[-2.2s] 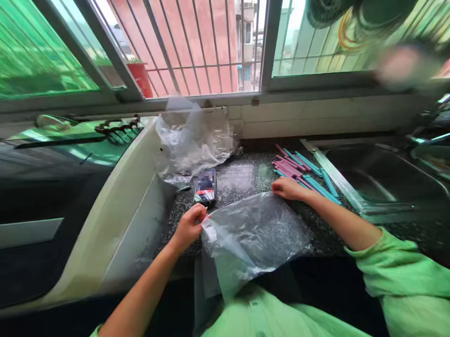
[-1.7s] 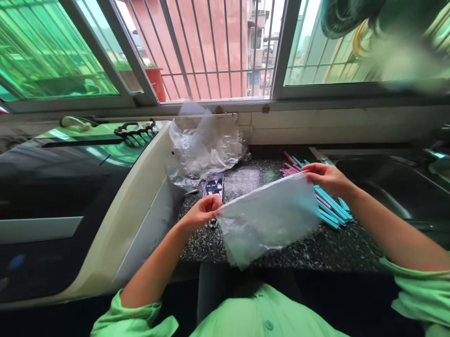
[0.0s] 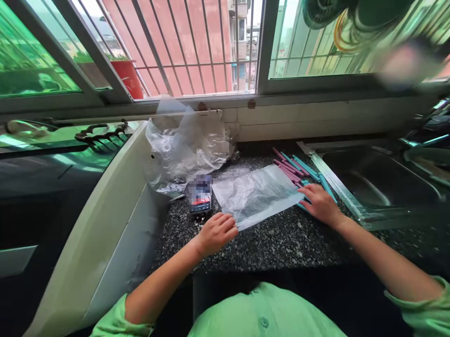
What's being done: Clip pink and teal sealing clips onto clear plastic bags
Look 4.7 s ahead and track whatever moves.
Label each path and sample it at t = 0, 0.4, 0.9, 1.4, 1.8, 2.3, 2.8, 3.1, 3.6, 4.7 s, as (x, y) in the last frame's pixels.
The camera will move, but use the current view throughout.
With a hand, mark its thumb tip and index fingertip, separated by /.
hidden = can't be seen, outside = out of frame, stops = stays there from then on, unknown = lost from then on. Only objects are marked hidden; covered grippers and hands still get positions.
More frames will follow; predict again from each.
clear plastic bag: (257, 195) (258, 195) (260, 196) (263, 203) (265, 228) (266, 261) (268, 258) (259, 240) (258, 223) (251, 202)
left hand: (235, 229)/(234, 234) (233, 224)/(232, 230) (235, 225)/(240, 224) (259, 242)/(267, 240) (231, 230)/(233, 224) (225, 263)/(241, 246) (238, 245)/(248, 243) (232, 236)/(239, 232) (232, 222)/(233, 223) (233, 214)/(229, 201)
right hand: (300, 199)/(296, 195) (261, 215)/(261, 218) (262, 216)/(264, 220) (269, 228)/(265, 225) (292, 250)/(284, 251) (296, 249)/(287, 249) (306, 258)/(298, 255) (288, 229)/(279, 228) (281, 215)/(279, 219) (276, 220)/(277, 219)

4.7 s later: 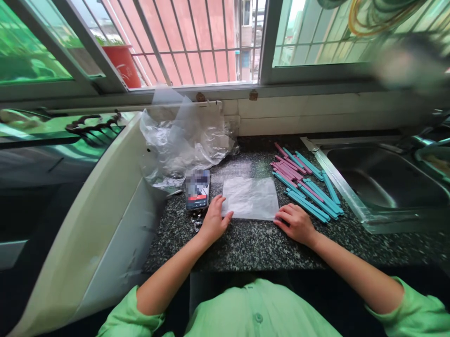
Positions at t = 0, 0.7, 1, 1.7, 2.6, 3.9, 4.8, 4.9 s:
clear plastic bag: (250, 199) (247, 196) (248, 196) (247, 198) (253, 205) (256, 202) (243, 230) (242, 229)
left hand: (231, 211)/(227, 198) (220, 180)/(212, 172) (233, 197)/(233, 185) (235, 219)/(239, 210) (232, 223)/(237, 209) (249, 210)/(252, 203) (239, 198)/(238, 197) (238, 196)/(238, 195)
right hand: (275, 218)/(276, 218) (272, 214)/(272, 215) (273, 206)/(272, 207) (265, 183)/(267, 185) (285, 218)/(281, 218) (274, 200)/(278, 205) (248, 194)/(250, 192) (249, 192)/(250, 189)

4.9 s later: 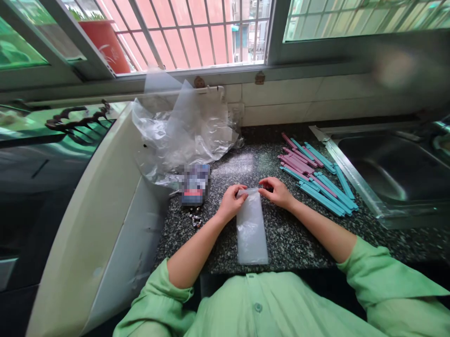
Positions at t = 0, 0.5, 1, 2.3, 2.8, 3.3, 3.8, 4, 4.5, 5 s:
clear plastic bag: (252, 228) (252, 224) (246, 222) (248, 232) (245, 223) (245, 221) (241, 221) stops
teal sealing clip: (321, 200) (321, 200) (321, 200) (321, 200) (321, 200) (318, 197) (315, 202) (302, 195) (249, 187) (244, 193)
left hand: (245, 194)/(246, 193) (247, 189)/(247, 189) (244, 186)/(242, 189) (249, 193)/(248, 195) (253, 199)/(252, 201) (250, 197)/(250, 200) (247, 198)/(246, 199) (247, 198)/(246, 198) (246, 197)/(244, 196) (244, 192)/(242, 196)
right hand: (258, 190)/(259, 186) (257, 188)/(259, 188) (249, 199)/(249, 201) (254, 198)/(260, 203) (258, 193)/(260, 197) (326, 203)/(326, 202) (323, 209)/(324, 209) (309, 200)/(310, 200) (261, 192)/(262, 194) (258, 194)/(255, 199)

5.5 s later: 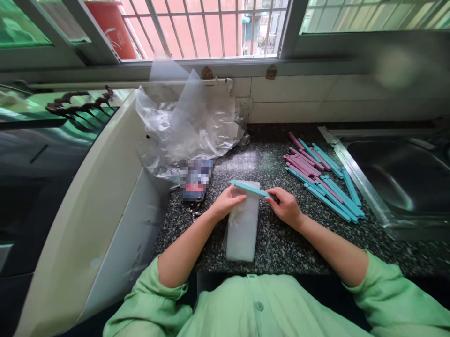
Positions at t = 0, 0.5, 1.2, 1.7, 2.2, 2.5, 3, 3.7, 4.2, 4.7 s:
teal sealing clip: (250, 189) (251, 189) (250, 192) (250, 192) (250, 192) (249, 192) (251, 191) (262, 189) (275, 188) (280, 186)
left hand: (249, 197)/(247, 190) (236, 185)/(242, 189) (234, 180)/(239, 191) (235, 180)/(239, 192) (235, 179)/(239, 192) (235, 180)/(235, 192) (235, 180)/(233, 193) (231, 179)/(230, 192) (229, 176)/(231, 188) (227, 175)/(230, 186)
right hand: (266, 198)/(264, 195) (268, 197)/(263, 193) (265, 199)/(261, 195) (267, 198)/(261, 194) (268, 198)/(260, 194) (266, 196)/(261, 191) (267, 196)/(262, 192) (275, 193)/(272, 190) (282, 190)/(280, 186) (282, 187)/(283, 185)

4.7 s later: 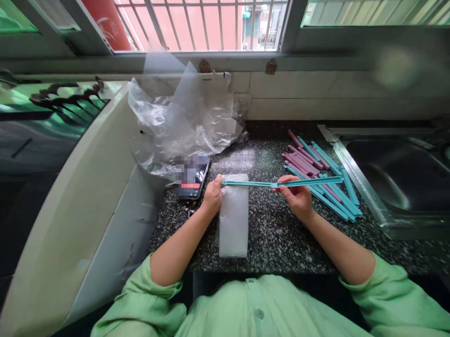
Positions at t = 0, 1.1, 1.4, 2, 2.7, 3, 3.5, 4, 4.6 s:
clear plastic bag: (234, 216) (239, 213) (244, 222) (241, 218) (240, 219) stops
teal sealing clip: (278, 184) (292, 180) (281, 189) (276, 194) (274, 192) (264, 190) (255, 190) (251, 189) (247, 189)
left hand: (224, 172)/(227, 184) (243, 191)/(241, 185) (249, 197)/(250, 194) (245, 188)/(245, 191) (244, 189)/(242, 191) (246, 191)/(244, 191) stops
right hand: (280, 185)/(281, 183) (281, 181)/(284, 179) (271, 191)/(274, 188) (268, 196)/(269, 192) (271, 196)/(272, 193) (271, 197)/(272, 192) (271, 197)/(269, 193) (270, 197)/(268, 194) (268, 199)/(265, 195)

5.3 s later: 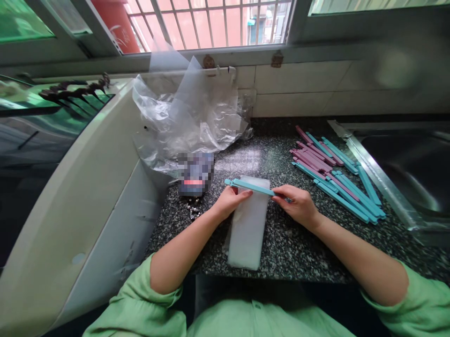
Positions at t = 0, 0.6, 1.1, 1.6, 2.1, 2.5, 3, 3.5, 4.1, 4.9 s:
clear plastic bag: (249, 223) (252, 222) (250, 222) (256, 232) (256, 230) (256, 230) (256, 216) (257, 215) (249, 214) (256, 163)
teal sealing clip: (251, 186) (252, 187) (253, 186) (256, 191) (256, 191) (256, 191) (263, 181) (264, 181) (251, 181) (268, 144)
left hand: (256, 191)/(254, 190) (253, 189)/(253, 190) (245, 182)/(243, 190) (254, 190)/(250, 195) (254, 188)/(249, 194) (253, 188)/(249, 195) (259, 196)/(257, 200) (260, 198)/(257, 199) (249, 184)/(247, 193) (251, 168)/(248, 167)
right hand: (273, 196)/(270, 193) (274, 195)/(271, 192) (273, 196)/(272, 192) (270, 197)/(271, 200) (272, 195)/(274, 201) (272, 195)/(273, 200) (276, 189)/(280, 194) (277, 188)/(280, 191) (263, 198)/(266, 196) (278, 160)/(277, 159)

